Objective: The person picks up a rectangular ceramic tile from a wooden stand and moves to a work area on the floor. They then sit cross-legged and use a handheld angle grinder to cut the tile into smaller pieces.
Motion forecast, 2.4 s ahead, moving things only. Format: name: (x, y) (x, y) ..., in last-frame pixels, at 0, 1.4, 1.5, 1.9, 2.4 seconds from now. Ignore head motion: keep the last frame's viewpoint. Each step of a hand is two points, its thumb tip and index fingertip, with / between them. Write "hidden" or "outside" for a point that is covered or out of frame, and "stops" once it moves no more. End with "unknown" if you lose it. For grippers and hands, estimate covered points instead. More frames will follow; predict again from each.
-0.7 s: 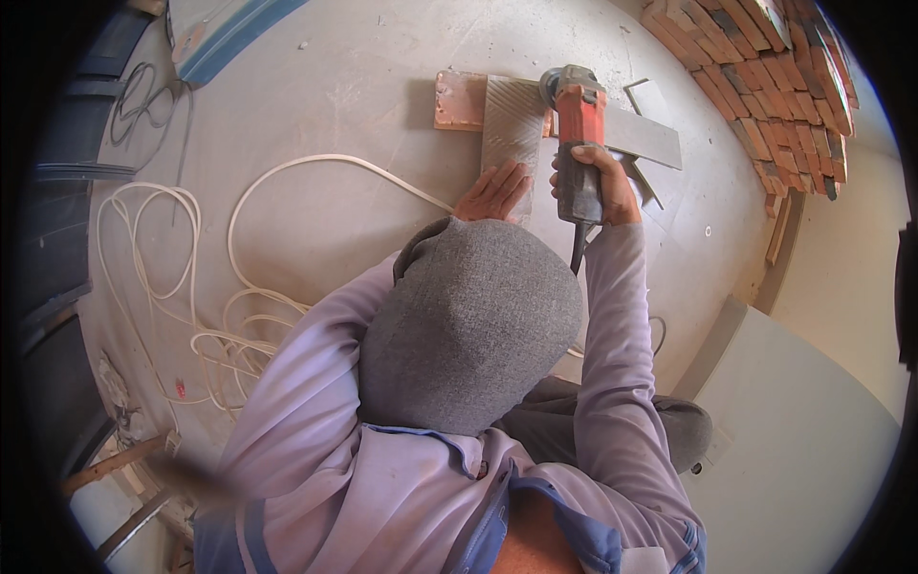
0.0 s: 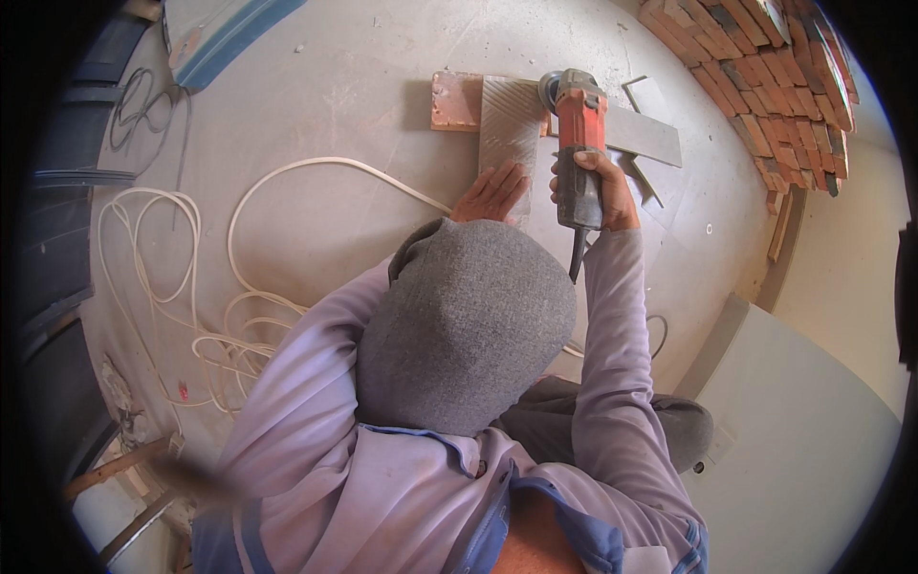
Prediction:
red and black angle grinder: (579, 143) (559, 136) (561, 137) (575, 139) (554, 137)
right hand: (581, 155)/(562, 160) (555, 148)/(545, 150) (557, 149)/(546, 151) (574, 149)/(558, 157) (550, 152)/(544, 149)

